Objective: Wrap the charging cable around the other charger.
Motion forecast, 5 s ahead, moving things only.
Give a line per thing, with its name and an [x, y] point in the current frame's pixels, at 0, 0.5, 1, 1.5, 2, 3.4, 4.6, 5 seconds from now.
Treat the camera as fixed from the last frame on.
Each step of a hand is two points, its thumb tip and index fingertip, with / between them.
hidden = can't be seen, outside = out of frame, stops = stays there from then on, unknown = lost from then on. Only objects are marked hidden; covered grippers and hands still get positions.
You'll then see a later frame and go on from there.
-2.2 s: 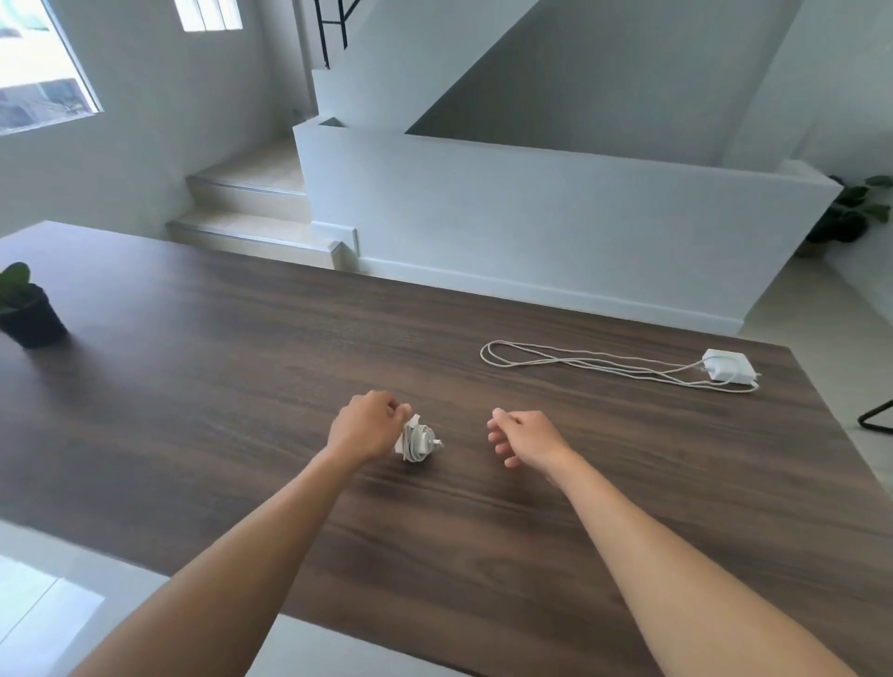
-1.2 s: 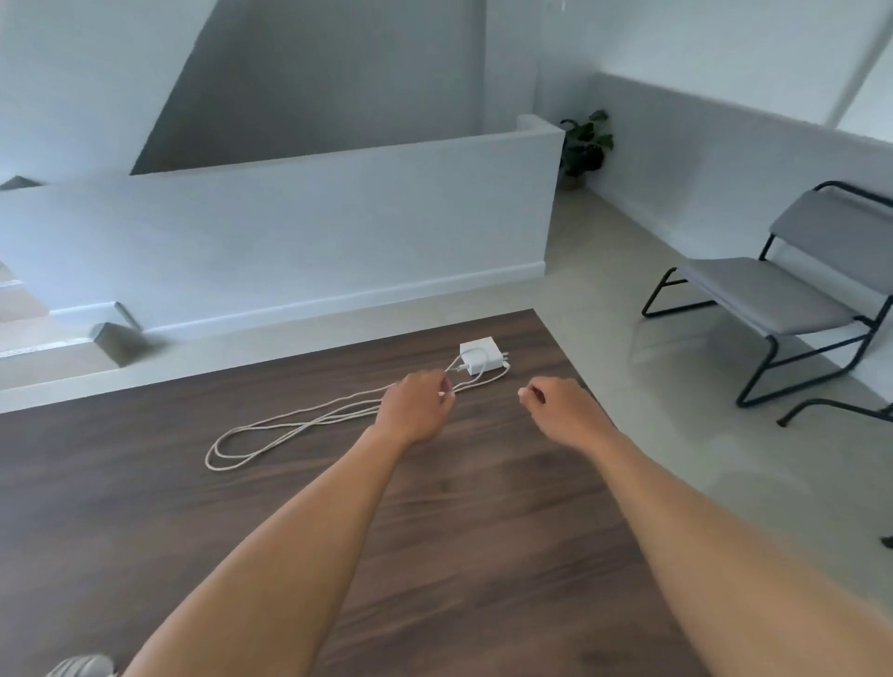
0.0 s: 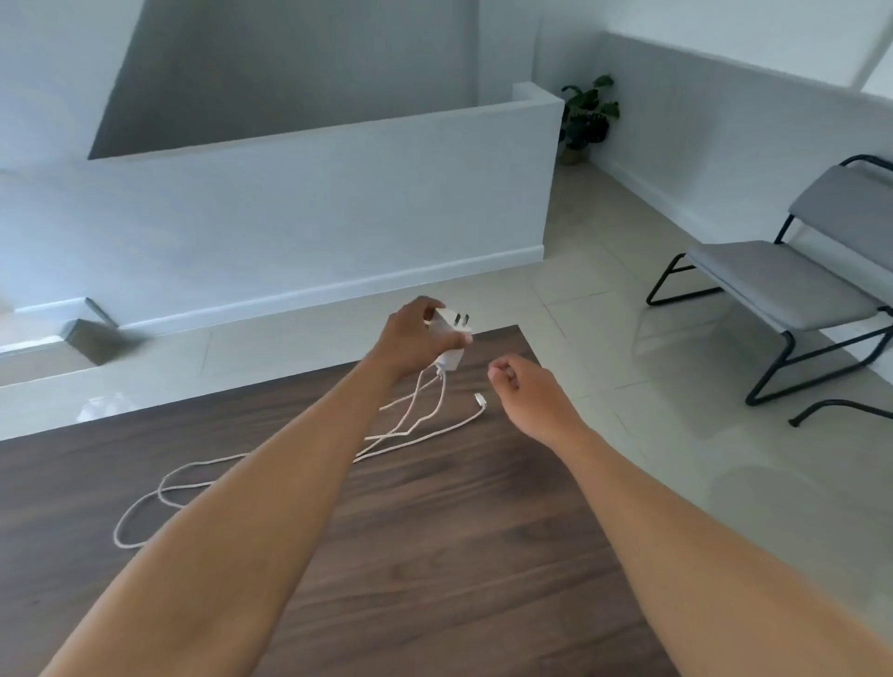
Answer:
white square charger with cable: [448, 341] [343, 203] [193, 170] [61, 378] [81, 411] [224, 191] [197, 287] [183, 236]
left hand: [471, 338]/[446, 309] [371, 169]/[347, 171] [159, 107]/[190, 148] outside/[39, 350] [67, 407]/[88, 365] [169, 102]/[231, 154] [207, 269]/[182, 242] [193, 202]/[186, 216]
right hand: [496, 368]/[488, 370] [372, 277]/[360, 273] [286, 343]/[269, 386] [196, 319]/[235, 349] [86, 262]/[172, 283] [290, 338]/[246, 363] [264, 199]/[277, 254] [222, 311]/[205, 350]

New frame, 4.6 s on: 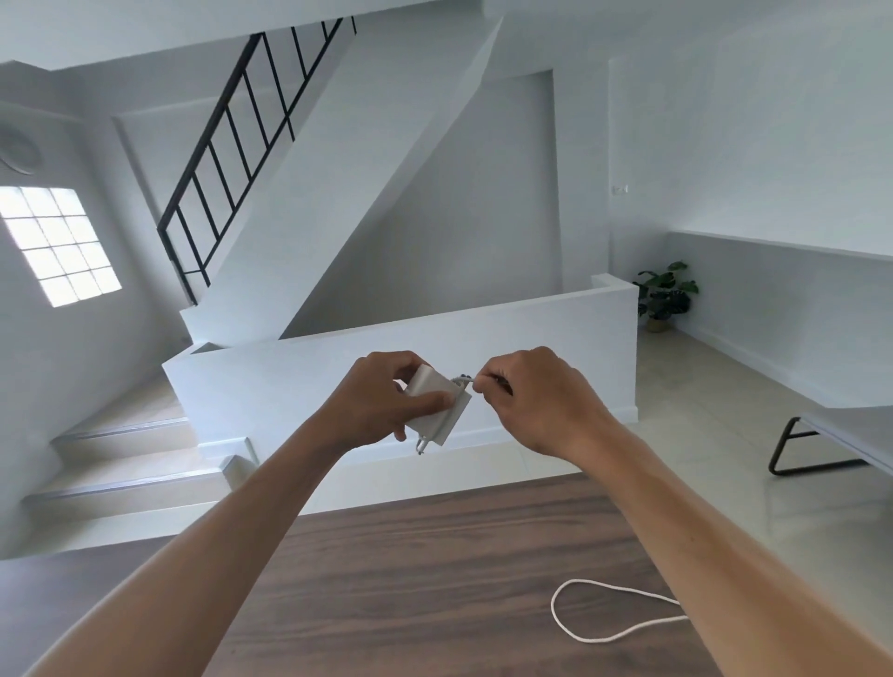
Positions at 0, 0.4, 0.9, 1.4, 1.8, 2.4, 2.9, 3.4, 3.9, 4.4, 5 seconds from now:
white square charger with cable: [438, 405] [434, 383] [459, 385] [459, 423] [446, 437] [438, 416] [447, 407] [461, 419] [450, 488] [441, 443] [461, 404]
left hand: [446, 397]/[433, 386] [443, 370]/[430, 376] [458, 367]/[461, 377] [463, 411]/[470, 401] [455, 432]/[456, 418] [446, 399]/[434, 391] [452, 386]/[439, 409] [454, 395]/[468, 409] [460, 471]/[457, 458] [446, 419]/[434, 422] [451, 382]/[458, 400]
right hand: [482, 370]/[478, 391] [462, 410]/[446, 430] [470, 435]/[449, 451] [488, 398]/[479, 422] [479, 389]/[484, 407] [482, 405]/[478, 424] [466, 467]/[447, 468] [472, 463]/[447, 480] [484, 429]/[481, 447] [474, 444]/[476, 471] [477, 483]/[454, 493]

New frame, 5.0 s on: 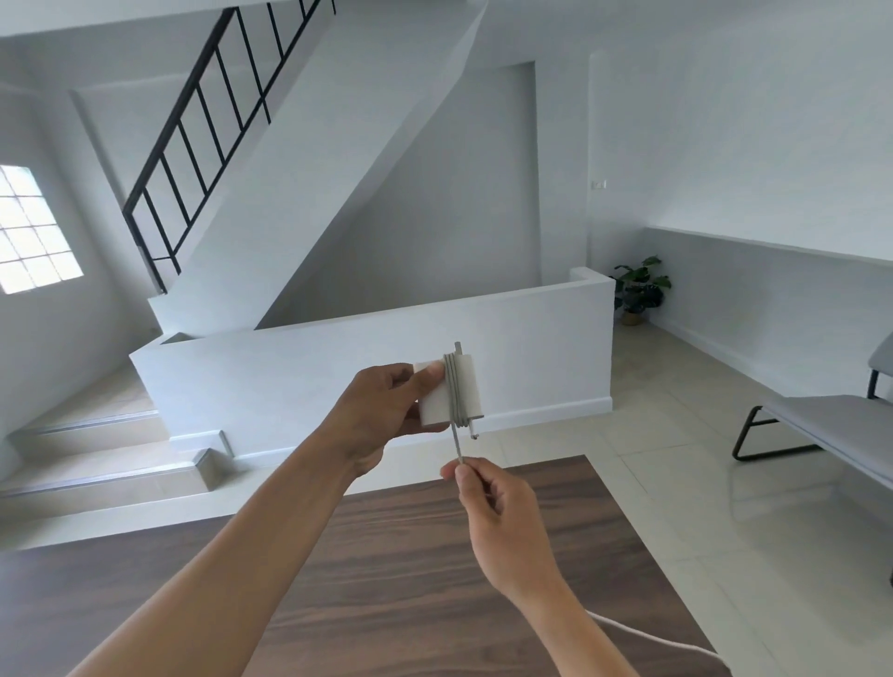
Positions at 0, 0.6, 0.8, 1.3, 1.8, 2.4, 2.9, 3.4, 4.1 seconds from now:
white square charger with cable: [448, 389] [467, 466] [453, 500] [433, 445] [458, 431] [474, 444] [460, 498] [456, 472] [489, 421]
left hand: [438, 367]/[444, 386] [476, 439]/[477, 433] [463, 482]/[458, 470] [439, 422]/[426, 434] [455, 405]/[447, 422] [464, 419]/[476, 439] [476, 472]/[468, 464] [470, 453]/[455, 445] [476, 398]/[483, 414]
right hand: [463, 466]/[441, 477] [494, 430]/[486, 448] [492, 436]/[487, 453] [466, 457]/[451, 479] [459, 480]/[435, 502] [481, 486]/[469, 520] [500, 432]/[497, 460] [495, 433]/[495, 452] [491, 495]/[471, 512]

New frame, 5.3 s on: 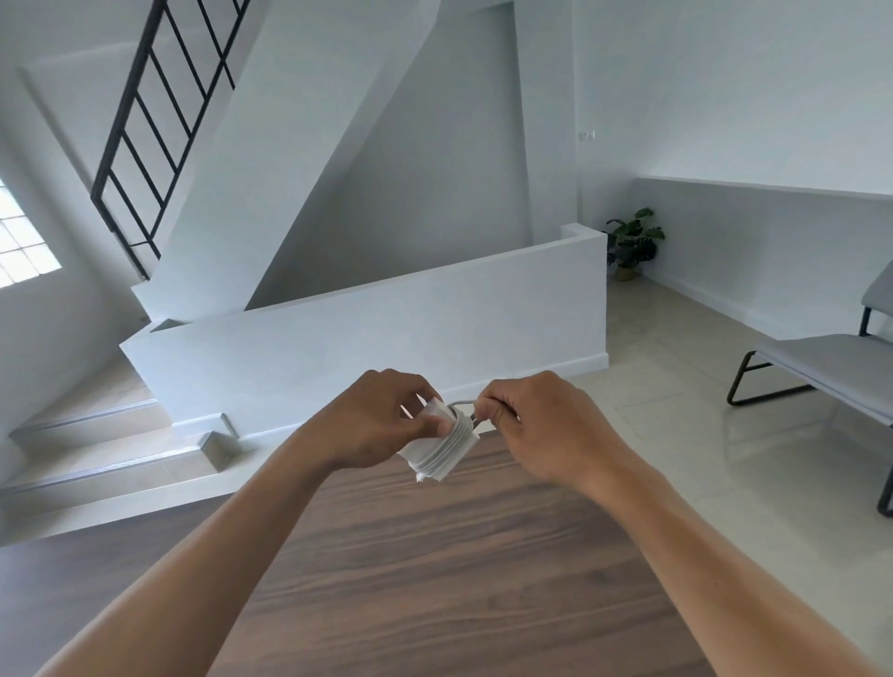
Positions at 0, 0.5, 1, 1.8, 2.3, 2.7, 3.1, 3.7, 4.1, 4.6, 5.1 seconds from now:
white square charger with cable: [441, 442] [447, 394] [471, 391] [485, 405] [461, 468] [454, 444] [462, 399] [481, 359] [502, 374] [490, 469] [467, 458]
left hand: [449, 420]/[441, 409] [440, 370]/[437, 382] [455, 364]/[463, 370] [462, 378]/[478, 374] [469, 438]/[470, 431] [461, 419]/[457, 413] [455, 372]/[452, 386] [458, 336]/[467, 344] [478, 350]/[487, 350] [495, 436]/[493, 423] [477, 427]/[469, 427]
right hand: [478, 394]/[476, 414] [451, 457]/[432, 470] [464, 443]/[445, 451] [483, 442]/[476, 467] [492, 384]/[485, 403] [483, 398]/[482, 415] [473, 448]/[463, 461] [479, 455]/[462, 461] [486, 447]/[468, 451] [517, 390]/[511, 407] [490, 406]/[495, 423]

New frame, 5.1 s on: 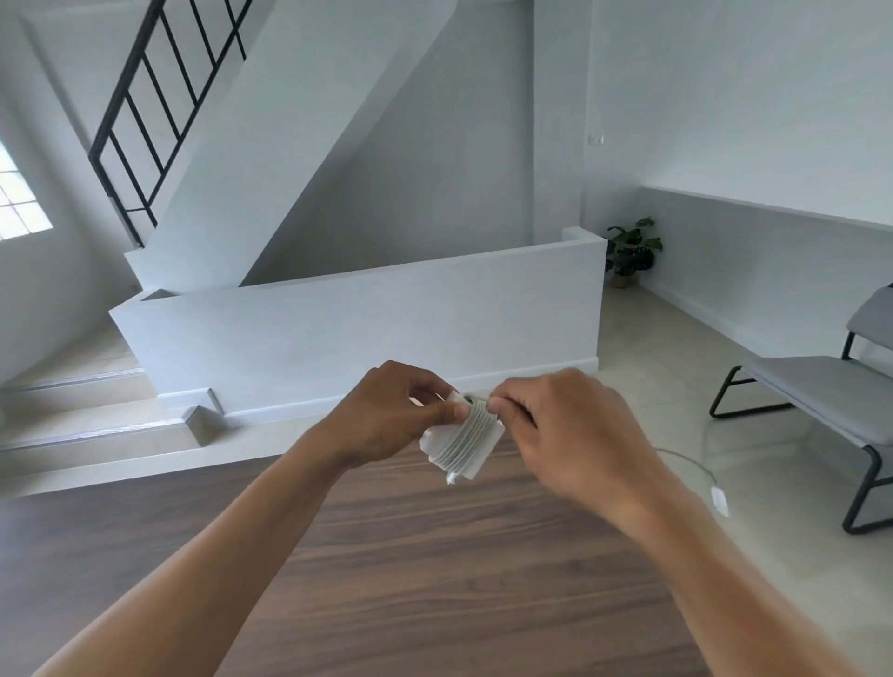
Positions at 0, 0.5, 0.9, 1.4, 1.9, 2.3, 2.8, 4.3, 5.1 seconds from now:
white square charger with cable: [462, 437] [490, 407] [524, 407] [510, 496] [495, 499] [483, 443] [489, 419] [484, 426] [494, 426]
left hand: [473, 409]/[465, 409] [476, 379]/[479, 390] [499, 377]/[507, 379] [507, 463]/[506, 458] [503, 472]/[492, 451] [472, 416]/[481, 407] [468, 398]/[479, 396] [473, 401]/[484, 403] [477, 403]/[489, 402]
right hand: [489, 387]/[492, 405] [487, 483]/[460, 481] [499, 470]/[472, 474] [515, 434]/[510, 449] [516, 427]/[524, 449] [497, 426]/[501, 450] [515, 421]/[508, 419] [513, 419]/[507, 420] [477, 453]/[513, 423]

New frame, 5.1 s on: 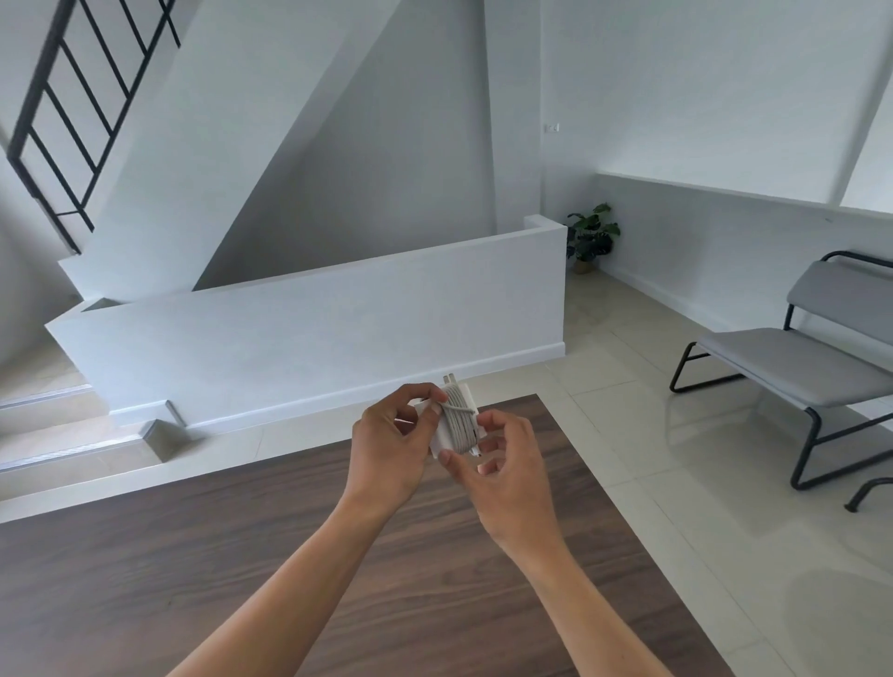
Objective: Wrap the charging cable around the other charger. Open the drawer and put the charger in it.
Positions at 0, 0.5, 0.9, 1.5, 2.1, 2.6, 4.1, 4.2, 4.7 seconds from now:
white square charger with cable: [456, 420] [466, 419] [469, 420] [461, 421] [452, 422] [444, 414] outside outside outside
left hand: [437, 398]/[449, 396] [445, 405]/[459, 403] [445, 408]/[456, 402] [437, 410]/[435, 402] [428, 408]/[425, 402] [421, 405]/[414, 399] outside outside outside
right hand: [439, 449]/[475, 415] [441, 448]/[480, 411] [444, 448]/[479, 417] [440, 453]/[474, 411] [423, 462]/[468, 414] [423, 448]/[460, 406] outside/[252, 646] outside/[248, 650] outside/[250, 636]

